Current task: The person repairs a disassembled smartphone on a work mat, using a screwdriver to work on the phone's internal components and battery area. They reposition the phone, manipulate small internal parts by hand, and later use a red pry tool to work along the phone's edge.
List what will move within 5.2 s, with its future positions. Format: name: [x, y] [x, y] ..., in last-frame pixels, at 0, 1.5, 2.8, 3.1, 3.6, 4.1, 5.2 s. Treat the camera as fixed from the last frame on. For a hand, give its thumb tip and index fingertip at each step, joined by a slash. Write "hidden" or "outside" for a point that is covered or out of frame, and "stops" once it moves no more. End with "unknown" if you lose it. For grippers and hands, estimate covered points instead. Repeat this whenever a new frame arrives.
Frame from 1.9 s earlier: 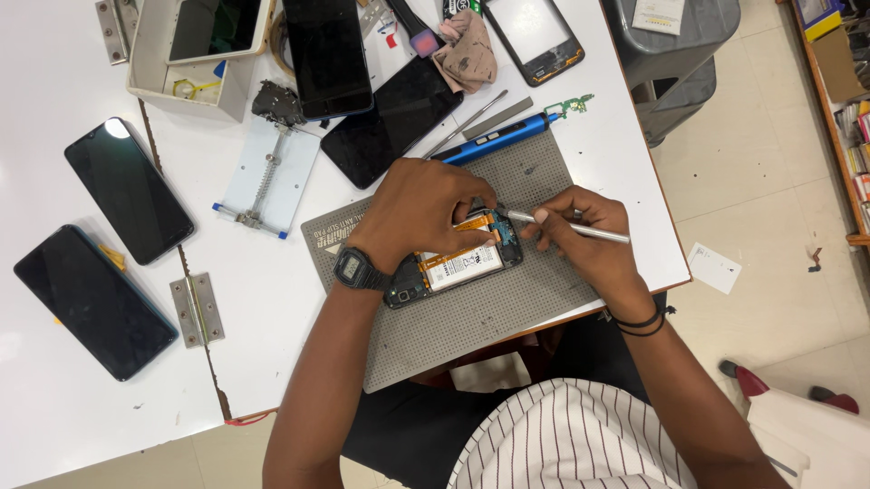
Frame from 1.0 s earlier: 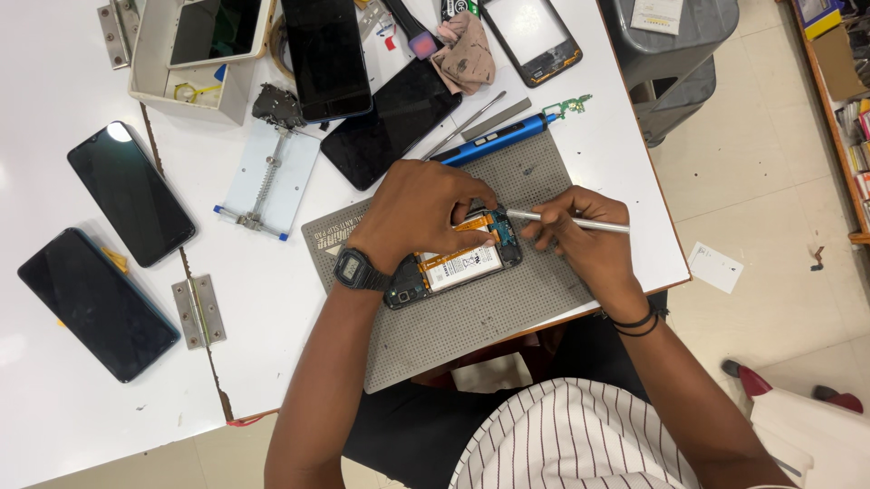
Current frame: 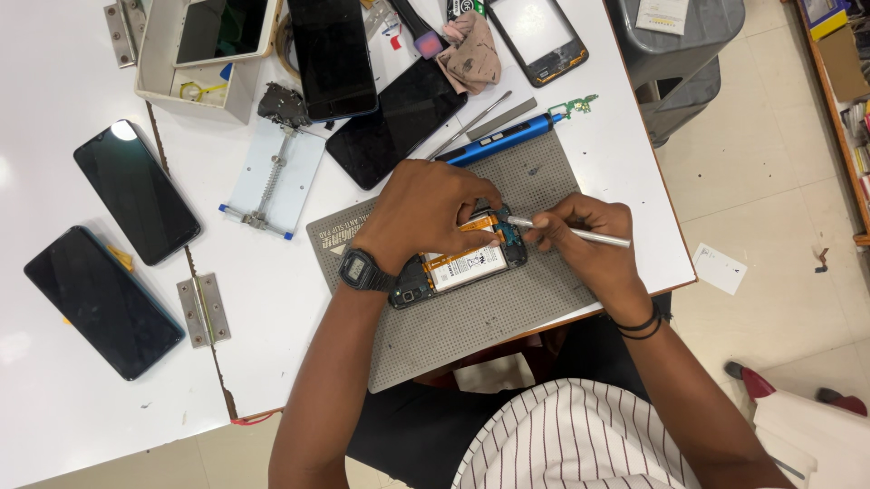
left hand: [495, 249]/[490, 210] [476, 198]/[470, 195] [478, 211]/[482, 205] [473, 209]/[479, 205] [483, 216]/[485, 208] [475, 206]/[474, 205] [477, 209]/[476, 208]
right hand: [538, 218]/[540, 227] [566, 202]/[556, 212] [541, 212]/[537, 216] [540, 213]/[538, 217] [536, 220]/[533, 217] [540, 212]/[539, 219] [539, 213]/[538, 216]

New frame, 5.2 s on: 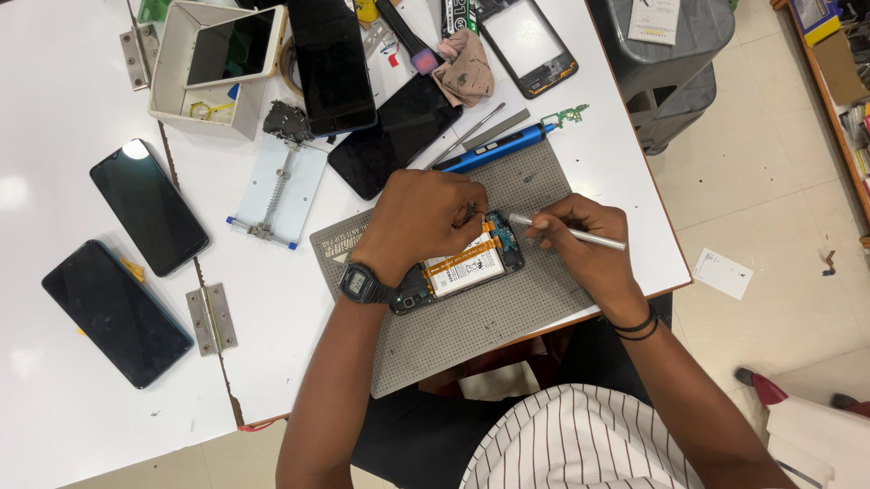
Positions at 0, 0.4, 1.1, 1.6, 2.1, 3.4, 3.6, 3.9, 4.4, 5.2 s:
silver precision craft knife: [564, 231] [562, 233] [559, 234] [558, 233] [563, 228] [574, 217] [572, 217] [570, 221] [565, 223] [574, 227]
right hand: [537, 220]/[536, 223] [532, 223]/[532, 226] [531, 224]/[534, 227] [531, 225]/[531, 223] [537, 222]/[536, 222] [556, 209]/[552, 201] [553, 210]/[549, 201] [548, 211]/[544, 203] [544, 215]/[541, 204] [548, 221]/[542, 212]

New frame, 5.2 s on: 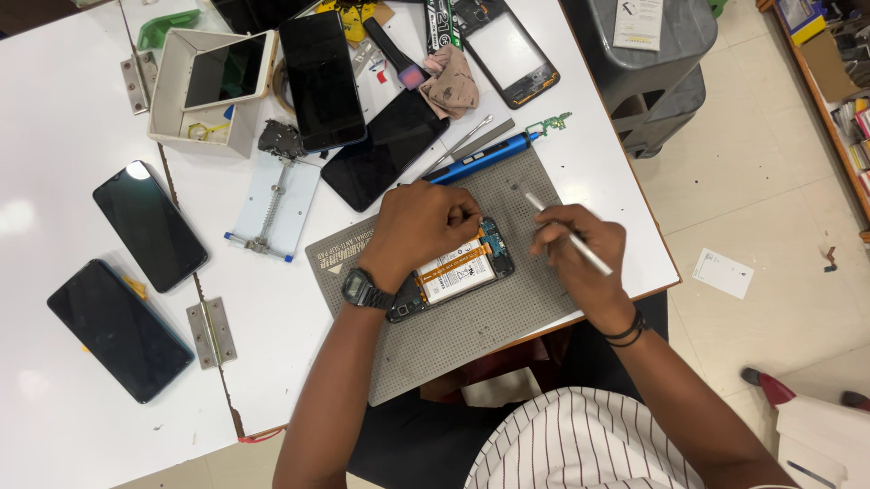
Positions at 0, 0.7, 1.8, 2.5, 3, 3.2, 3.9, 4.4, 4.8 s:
silver precision craft knife: [565, 231] [520, 281] [519, 282] [516, 282] [514, 285] [515, 284] [516, 281] stops
left hand: [474, 224]/[472, 219] [472, 237]/[472, 231] [476, 232]/[473, 230] [474, 237]/[470, 232] [476, 241]/[467, 239] [475, 238]/[468, 236] [467, 244]/[477, 233] [467, 234]/[472, 226] [477, 253]/[470, 231]
right hand: [539, 227]/[534, 218] [503, 292]/[504, 270] [504, 292]/[503, 271] [500, 293]/[500, 271] [497, 295]/[498, 273] [499, 293]/[500, 272] [498, 291]/[499, 269] [497, 291]/[500, 269] [498, 290]/[503, 263]

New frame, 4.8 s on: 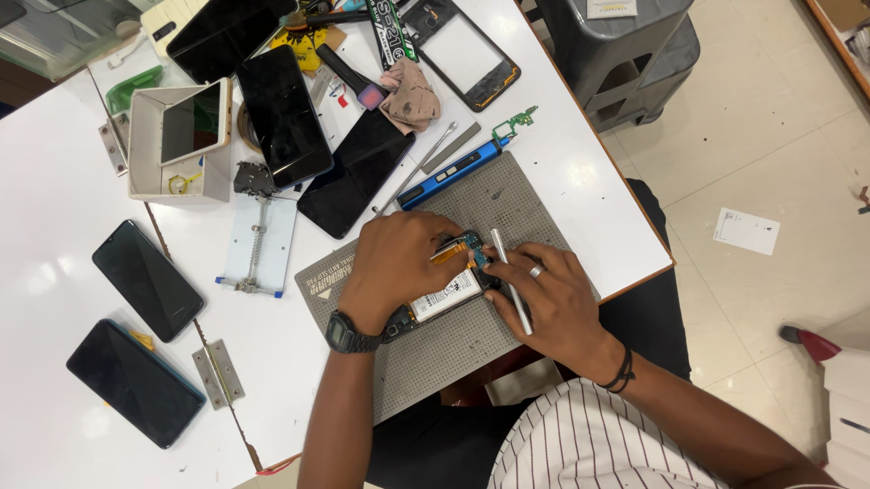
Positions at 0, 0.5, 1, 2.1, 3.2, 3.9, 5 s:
opened smartphone with exposed battery: [435, 285] [435, 288] [428, 273] [440, 269] [452, 282] stops
silver precision craft knife: [510, 277] [513, 275] [515, 239] [521, 249] [519, 272] stops
left hand: [464, 259]/[456, 237] [463, 252]/[455, 239] [448, 232]/[440, 224] [444, 257]/[433, 240] [446, 273]/[440, 273] [446, 277]/[439, 282] [445, 280]/[440, 273]
right hand: [492, 293]/[493, 266] [494, 294]/[496, 264] [496, 256]/[493, 232] [468, 272]/[507, 269] [465, 295]/[503, 287] stops

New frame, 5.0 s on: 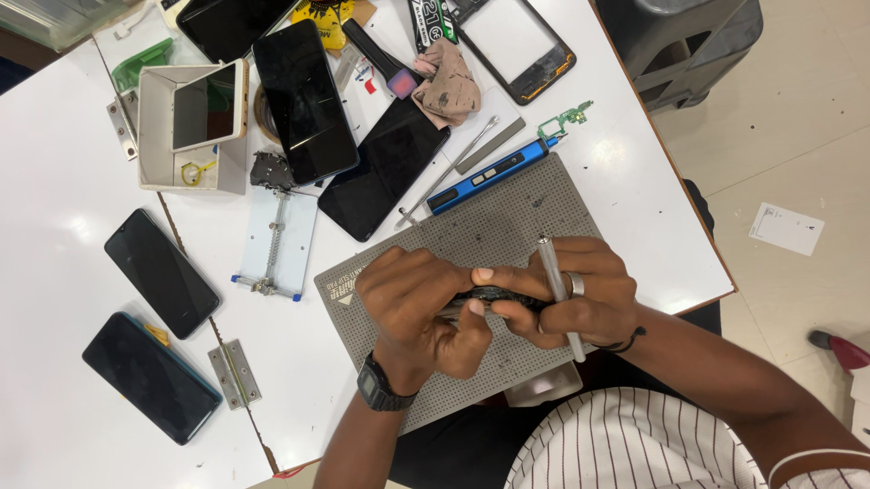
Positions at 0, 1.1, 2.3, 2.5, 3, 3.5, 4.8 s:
opened smartphone with exposed battery: [484, 299] [483, 301] [484, 301] [483, 296] [470, 219] [481, 177] [480, 231]
silver precision craft knife: [560, 295] [558, 295] [558, 295] [557, 291] [546, 170] [550, 102] [572, 103]
left hand: [479, 295]/[473, 285] [479, 294]/[473, 285] [476, 297]/[465, 297] [475, 288]/[462, 287] [500, 224]/[459, 170] [511, 203]/[463, 128] [507, 258]/[501, 176]
right hand: [496, 311]/[541, 307] [497, 314]/[540, 309] [497, 314]/[533, 308] [494, 306]/[535, 301] [497, 174]/[528, 190] [504, 118]/[527, 124] [541, 48]/[515, 91]

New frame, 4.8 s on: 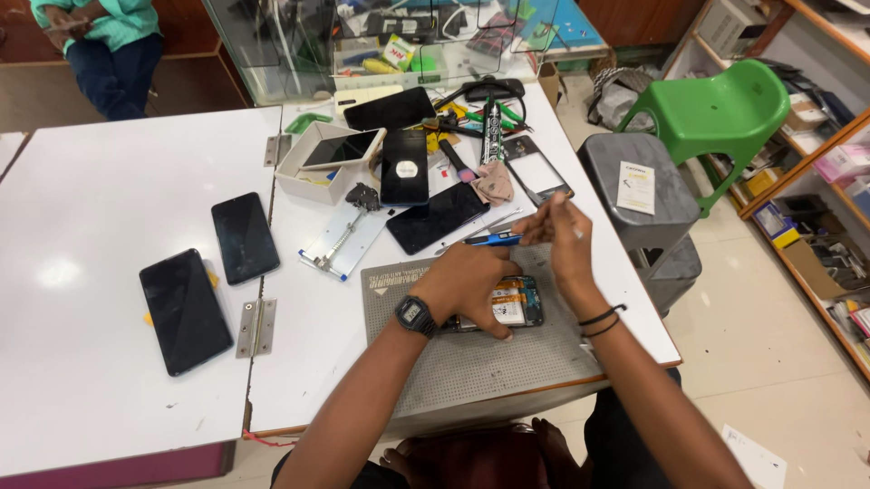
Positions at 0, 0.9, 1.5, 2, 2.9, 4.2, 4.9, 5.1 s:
opened smartphone with exposed battery: [492, 303] [474, 326] stops
silver precision craft knife: [572, 228] [529, 215] [534, 200] [478, 240] [476, 237] [472, 255] stops
left hand: [506, 337]/[514, 276] [473, 275]/[470, 270] [465, 287]/[462, 286] [453, 268]/[449, 264] [453, 287]/[451, 273] [429, 258]/[423, 251] [427, 273]/[428, 261] [422, 275]/[425, 260]
right hand: [558, 189]/[537, 216] [514, 198]/[503, 203] [497, 204]/[497, 198] [465, 258]/[473, 260] [461, 252]/[469, 255] [451, 273]/[450, 269] stops

